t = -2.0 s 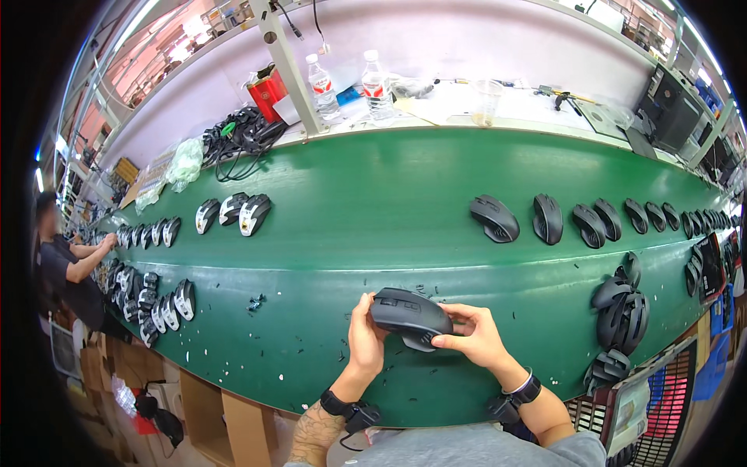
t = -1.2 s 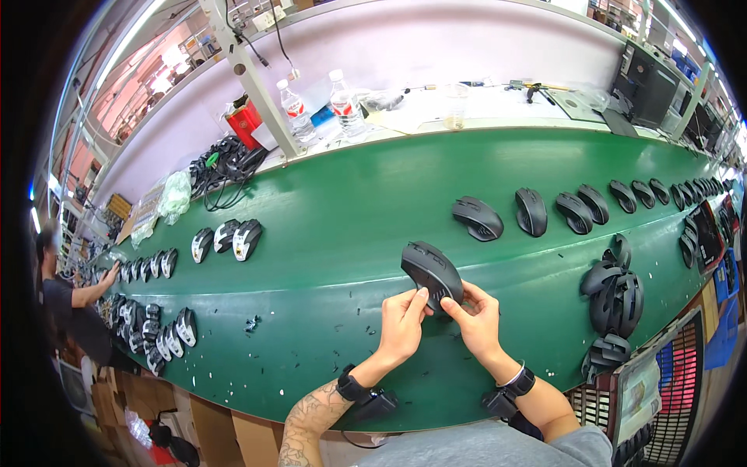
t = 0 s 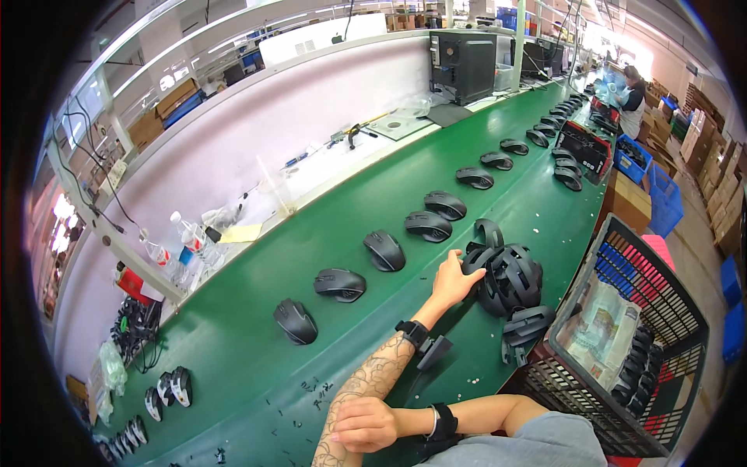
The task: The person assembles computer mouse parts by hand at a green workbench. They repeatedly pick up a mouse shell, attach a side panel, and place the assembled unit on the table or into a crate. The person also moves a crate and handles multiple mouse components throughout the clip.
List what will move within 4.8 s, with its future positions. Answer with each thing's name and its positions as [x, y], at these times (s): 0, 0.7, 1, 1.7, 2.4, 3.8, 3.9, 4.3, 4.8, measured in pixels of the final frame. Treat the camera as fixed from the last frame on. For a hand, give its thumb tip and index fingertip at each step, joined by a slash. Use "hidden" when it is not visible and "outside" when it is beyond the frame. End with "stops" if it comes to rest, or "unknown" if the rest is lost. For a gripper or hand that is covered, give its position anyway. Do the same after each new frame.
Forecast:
computer mouse body: [182, 386] [182, 386] [182, 386] [182, 386] [191, 371] [297, 403] [298, 403] [293, 405] [302, 397]
black mouse cover panel: [476, 259] [309, 366] [314, 386] [314, 387] [313, 397] [299, 403] [300, 402] [295, 400] [301, 393]
left hand: [482, 273]/[456, 251] [343, 370]/[320, 360] [340, 391]/[334, 373] [284, 350]/[284, 356] [208, 368]/[183, 376] [308, 402]/[308, 390] [320, 397]/[308, 388] [312, 397]/[294, 382] [311, 395]/[299, 379]
right hand: [339, 438]/[334, 433] [325, 392]/[330, 338] [342, 391]/[333, 342] [348, 384]/[327, 359] [348, 389]/[323, 382] [336, 414]/[319, 383] [338, 414]/[319, 382] [341, 387]/[333, 373] [354, 375]/[352, 380]

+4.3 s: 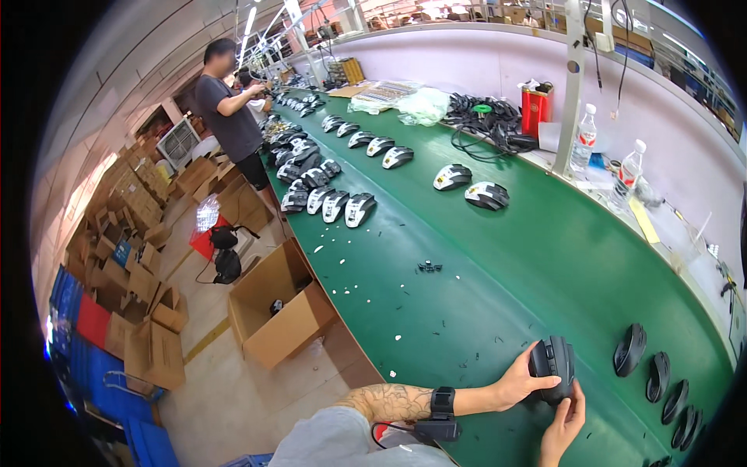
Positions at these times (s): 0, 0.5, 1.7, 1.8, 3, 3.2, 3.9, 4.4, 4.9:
computer mouse body: [551, 367] [553, 368] [555, 380] [557, 380] [608, 332] [621, 347] stops
black mouse cover panel: [563, 371] [564, 371] [550, 384] [552, 384] hidden hidden hidden hidden hidden
black mouse cover panel: hidden hidden hidden hidden outside outside outside outside [547, 392]
left hand: [557, 379]/[556, 347] [556, 375]/[559, 350] [538, 340]/[549, 367] [536, 339]/[550, 369] [597, 322]/[587, 318] [613, 462]/[619, 455] outside outside/[637, 459] [525, 394]/[556, 372]
right hand: [562, 398]/[572, 384] [567, 402]/[560, 400] [534, 411]/[558, 385] [536, 410]/[556, 385] [564, 400]/[596, 389] [512, 439]/[526, 438] outside/[547, 464] [566, 452]/[571, 448] [532, 406]/[570, 374]

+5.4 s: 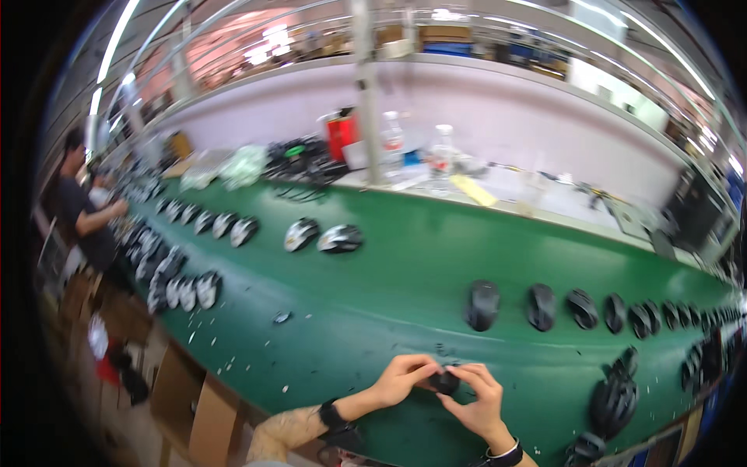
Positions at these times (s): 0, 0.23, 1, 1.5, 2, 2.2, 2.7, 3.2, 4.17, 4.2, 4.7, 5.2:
computer mouse body: [340, 239] [340, 239] [378, 310] [412, 349] [429, 362] [421, 362] [418, 358] [419, 355] [428, 358] [430, 356] [455, 298] [480, 306]
black mouse cover panel: [444, 381] [475, 362] [468, 362] [448, 366] [444, 366] [435, 364] [430, 360] [431, 356] [432, 355] [434, 353] hidden hidden
left hand: [433, 369]/[440, 372] [412, 298]/[405, 278] [364, 295]/[383, 298] [411, 339]/[410, 334] [436, 370]/[425, 350] [439, 375]/[416, 349] [422, 364]/[408, 346] [414, 357]/[409, 346] [404, 344]/[422, 352] [409, 348]/[425, 355] [438, 300]/[433, 301] [559, 409]/[567, 398]
right hand: [443, 395]/[450, 367] [463, 378]/[480, 353] [456, 384]/[474, 352] [434, 394]/[463, 358] [434, 392]/[454, 359] [431, 394]/[448, 359] [454, 373]/[453, 388] [428, 394]/[452, 358] [441, 383]/[440, 367] [442, 382]/[440, 367] [455, 370]/[473, 343] [432, 430]/[430, 422]

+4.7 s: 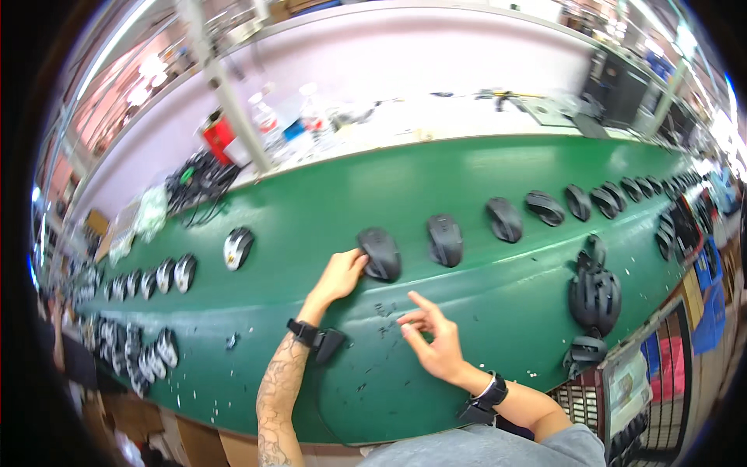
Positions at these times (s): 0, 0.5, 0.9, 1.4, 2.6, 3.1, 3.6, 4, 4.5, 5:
computer mouse body: [379, 253] [407, 251] stops
computer mouse body: [238, 248] [238, 248] [238, 248] hidden [256, 242] [302, 275] [364, 317] [388, 325] [368, 327] [366, 326]
black mouse cover panel: [587, 348] [587, 348] [590, 349] [529, 299] [409, 313] [415, 308] [410, 309] [391, 321] [377, 321] [378, 321]
left hand: [366, 260]/[363, 263] [537, 326]/[542, 312] [572, 361]/[588, 335] [505, 319]/[517, 289] [284, 235]/[257, 226] [293, 266]/[302, 268] [356, 312]/[348, 302] [363, 325]/[368, 311] [375, 334]/[350, 314] [331, 321]/[353, 312]
right hand: [405, 327]/[412, 293] [402, 401]/[392, 395] [425, 402]/[414, 389] [436, 392]/[416, 379] [401, 340]/[407, 307] [414, 326]/[411, 304] [405, 337]/[418, 295] [392, 354]/[400, 310] [405, 325]/[400, 327] [401, 322]/[407, 335]

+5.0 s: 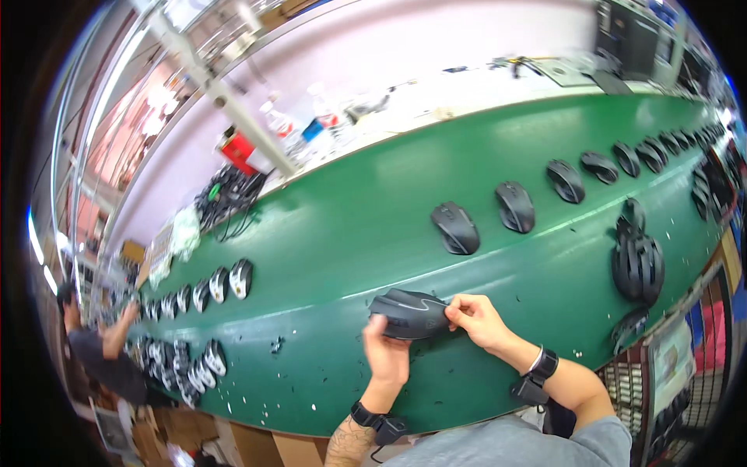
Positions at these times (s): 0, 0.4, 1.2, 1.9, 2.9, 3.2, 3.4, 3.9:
computer mouse body: [410, 314] [415, 310] [409, 275] [378, 224] [457, 250] stops
black mouse cover panel: [419, 311] [423, 304] [412, 276] hidden hidden hidden hidden hidden
left hand: [372, 315]/[394, 303] [370, 310]/[395, 305] [379, 291]/[398, 283] [362, 202]/[371, 216] [571, 390]/[587, 358] [579, 387]/[584, 355] stops
right hand: [443, 309]/[451, 321] [450, 284]/[452, 309] [427, 288]/[422, 299] [665, 354]/[641, 355] [684, 393]/[691, 392] [685, 390]/[692, 392] [689, 386]/[693, 390] [685, 389]/[688, 396]

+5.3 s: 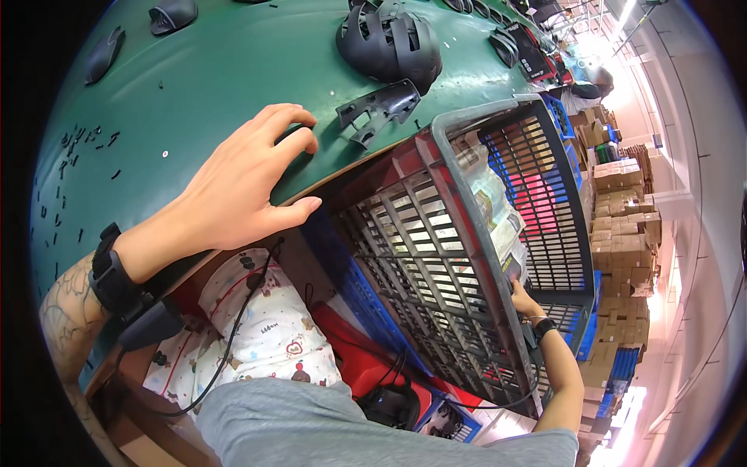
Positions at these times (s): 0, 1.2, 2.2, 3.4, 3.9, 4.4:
left hand: [301, 203]/[303, 153] [299, 192]/[300, 151] [330, 183]/[323, 155] [333, 172]/[330, 149] [335, 172]/[332, 144] [324, 198]/[327, 155]
right hand: [492, 300]/[511, 278] [500, 309]/[506, 296] [447, 232]/[454, 214] [428, 215]/[435, 195] [442, 213]/[449, 192] [587, 228]/[584, 201]

